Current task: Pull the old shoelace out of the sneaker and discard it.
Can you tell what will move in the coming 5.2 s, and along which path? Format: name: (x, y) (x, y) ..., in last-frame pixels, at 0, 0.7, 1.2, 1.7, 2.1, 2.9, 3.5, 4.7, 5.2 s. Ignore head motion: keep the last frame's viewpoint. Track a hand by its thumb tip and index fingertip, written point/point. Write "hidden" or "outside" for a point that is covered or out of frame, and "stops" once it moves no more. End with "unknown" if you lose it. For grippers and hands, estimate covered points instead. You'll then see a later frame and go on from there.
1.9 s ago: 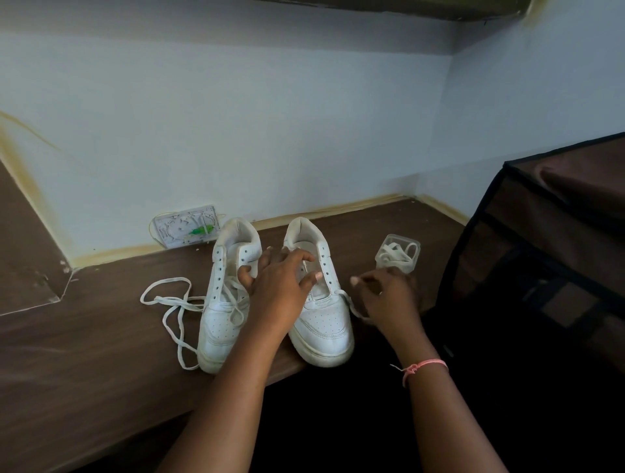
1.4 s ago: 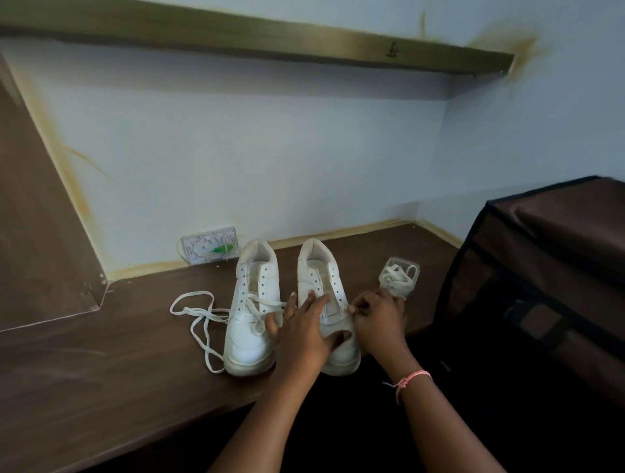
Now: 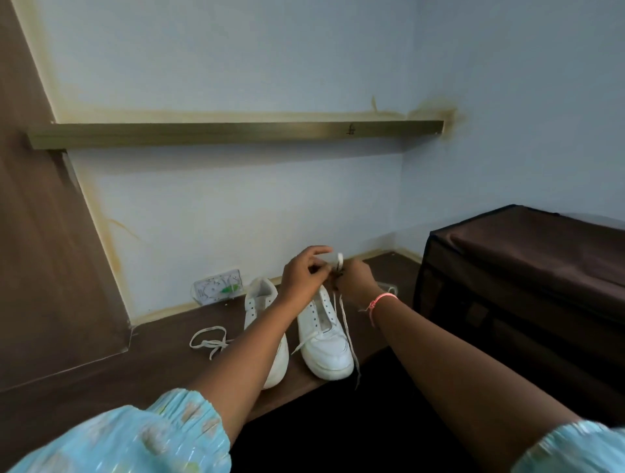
old off-white shoelace: (339, 288) (356, 267) (339, 320) (341, 309) (339, 311) (361, 305) (313, 252) (191, 364) (95, 471)
old off-white shoelace: (211, 342) (211, 342) (211, 342) (211, 342) (211, 342) (211, 342) (211, 342) (191, 378) outside
left hand: (328, 269)/(330, 255) (347, 334)/(339, 319) (333, 308)/(332, 313) (333, 291)/(334, 296) (347, 295)/(343, 304) (354, 327)/(336, 296) (231, 291)/(235, 290) (176, 374)/(181, 364) outside
right hand: (331, 278)/(333, 279) (364, 225)/(359, 227) (329, 346)/(339, 340) (334, 343)/(341, 342) (337, 326)/(334, 319) (360, 297)/(358, 296) (312, 251)/(306, 245) (229, 355)/(222, 342) outside

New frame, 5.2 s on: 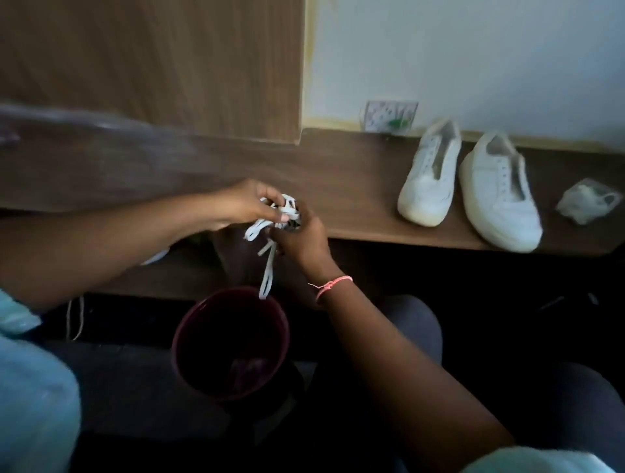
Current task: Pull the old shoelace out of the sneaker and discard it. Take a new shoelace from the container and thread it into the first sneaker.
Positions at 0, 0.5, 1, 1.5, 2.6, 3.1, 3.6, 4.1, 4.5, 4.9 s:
white sneaker: (430, 176) (430, 176) (430, 176) (430, 176) (446, 175) (464, 171) (473, 163) (490, 164) stops
white sneaker: (499, 193) (499, 193) (499, 193) (499, 193) (499, 190) (498, 184) (504, 178) (522, 179) stops
old off-white shoelace: (278, 218) (235, 314) (245, 360) (245, 360) hidden hidden hidden hidden hidden hidden
old off-white shoelace: (270, 228) (231, 324) (242, 361) (242, 361) hidden hidden hidden hidden hidden hidden
small clear plastic container: (588, 202) (588, 202) (588, 202) (588, 202) (588, 202) (588, 202) (588, 202) (585, 199) (562, 208) (562, 204)
new white flat shoelace: (586, 203) (586, 203) (586, 203) (586, 203) (586, 203) (586, 203) (586, 203) (584, 198) (566, 202) (564, 199)
left hand: (285, 221)/(284, 213) (223, 313)/(229, 312) (232, 306)/(236, 313) (312, 198)/(321, 190) (449, 196)/(422, 153) (459, 193)/(434, 155) (455, 185)/(429, 152) (445, 167)/(438, 145) (467, 163)/(469, 145) (562, 221)/(570, 213)
right hand: (272, 230)/(279, 210) (228, 317)/(229, 303) (237, 321)/(231, 304) (309, 210)/(312, 187) (475, 210)/(518, 188) (472, 208)/(516, 182) (478, 198)/(514, 181) (570, 214)/(574, 204) (577, 218)/(565, 209) (554, 215)/(539, 218)

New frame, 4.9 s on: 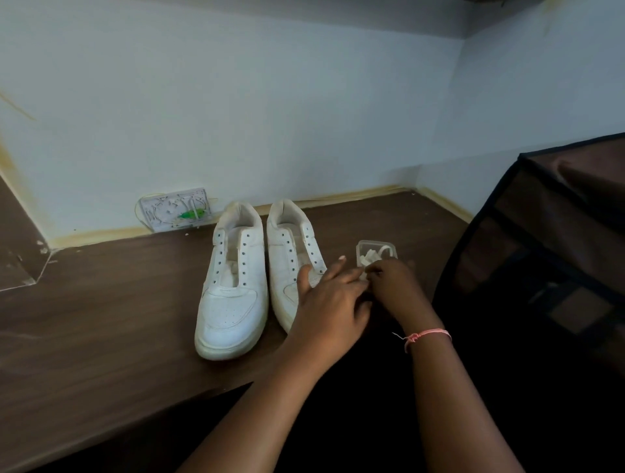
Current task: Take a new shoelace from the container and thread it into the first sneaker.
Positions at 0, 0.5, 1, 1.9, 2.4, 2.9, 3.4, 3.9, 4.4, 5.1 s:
new white flat shoelace: (372, 257) (382, 255) (344, 237) (331, 261) (331, 264) (325, 238) (278, 219) (335, 272) (322, 257) (315, 217)
left hand: (369, 296)/(375, 281) (384, 291)/(382, 264) (346, 241)/(356, 237) (332, 273)/(324, 258) (323, 274)/(306, 257) (314, 231)/(314, 241) (199, 185)/(210, 191) (337, 272)/(326, 248) (290, 222)/(296, 236) (323, 214)/(319, 218)
right hand: (370, 276)/(362, 282) (389, 243)/(383, 234) (377, 244)/(364, 215) (359, 269)/(361, 261) (387, 264)/(376, 250) (370, 262)/(374, 243) (372, 265)/(372, 253) (360, 271)/(357, 252) (376, 260)/(368, 257) (329, 219)/(323, 212)

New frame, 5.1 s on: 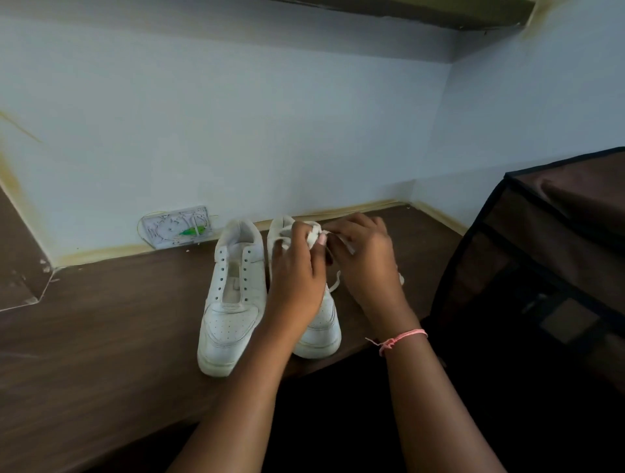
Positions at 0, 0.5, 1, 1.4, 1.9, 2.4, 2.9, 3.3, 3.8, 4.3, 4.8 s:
new white flat shoelace: (314, 234) (250, 249) (218, 249) (156, 332) (124, 339) (150, 328) (166, 329) (179, 331) (166, 336) (125, 338) (173, 335)
left hand: (322, 232)/(318, 234) (193, 217)/(205, 227) (173, 191)/(178, 198) (123, 232)/(121, 251) (128, 246)/(139, 273) (158, 281)/(160, 270) (193, 282)/(196, 275) (200, 286)/(201, 289) (210, 299)/(209, 300) (211, 296)/(212, 297) (207, 302)/(208, 295)
right hand: (328, 236)/(322, 229) (387, 260)/(373, 253) (294, 268)/(294, 261) (280, 276)/(285, 277) (140, 310)/(123, 304) (180, 305)/(161, 299) (204, 287)/(194, 275) (234, 285)/(227, 276) (230, 290)/(225, 277) (230, 294)/(223, 286) (230, 293)/(224, 287)

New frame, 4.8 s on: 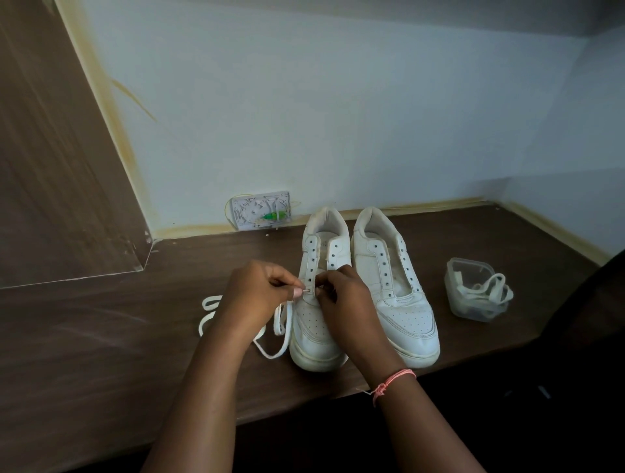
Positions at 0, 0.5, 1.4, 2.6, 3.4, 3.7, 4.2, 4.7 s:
new white flat shoelace: (270, 322) (232, 320) (235, 315) stops
left hand: (301, 292)/(303, 286) (312, 290)/(308, 287) (341, 267)/(344, 271) (330, 291)/(328, 291) (330, 293)/(332, 290) (331, 290)/(332, 288) (333, 295)/(334, 295) (336, 293)/(337, 290)
right hand: (321, 285)/(315, 278) (320, 286)/(317, 278) (359, 271)/(357, 258) (331, 299)/(343, 291) (345, 284)/(340, 287) (348, 289)/(344, 277) stops

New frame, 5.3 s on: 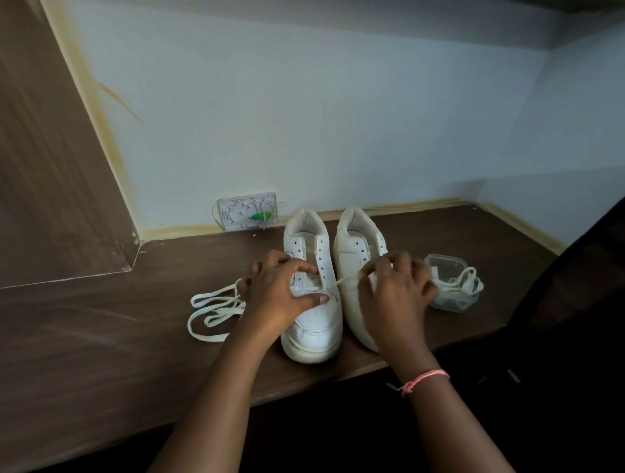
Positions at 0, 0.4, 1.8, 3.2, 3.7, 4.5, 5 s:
new white flat shoelace: (221, 310) (329, 288) (330, 293) (384, 293) (323, 316) (241, 285) (199, 276)
left hand: (330, 294)/(317, 270) (325, 299)/(314, 269) (318, 301)/(310, 268) (288, 278)/(294, 292) (255, 341)/(250, 326) (140, 199)/(142, 209) (56, 193)/(62, 195)
right hand: (361, 279)/(365, 275) (445, 283)/(453, 276) (338, 292)/(343, 291) (534, 82)/(491, 86) (424, 256)/(399, 229) (324, 323)/(315, 310) (316, 325)/(316, 320)

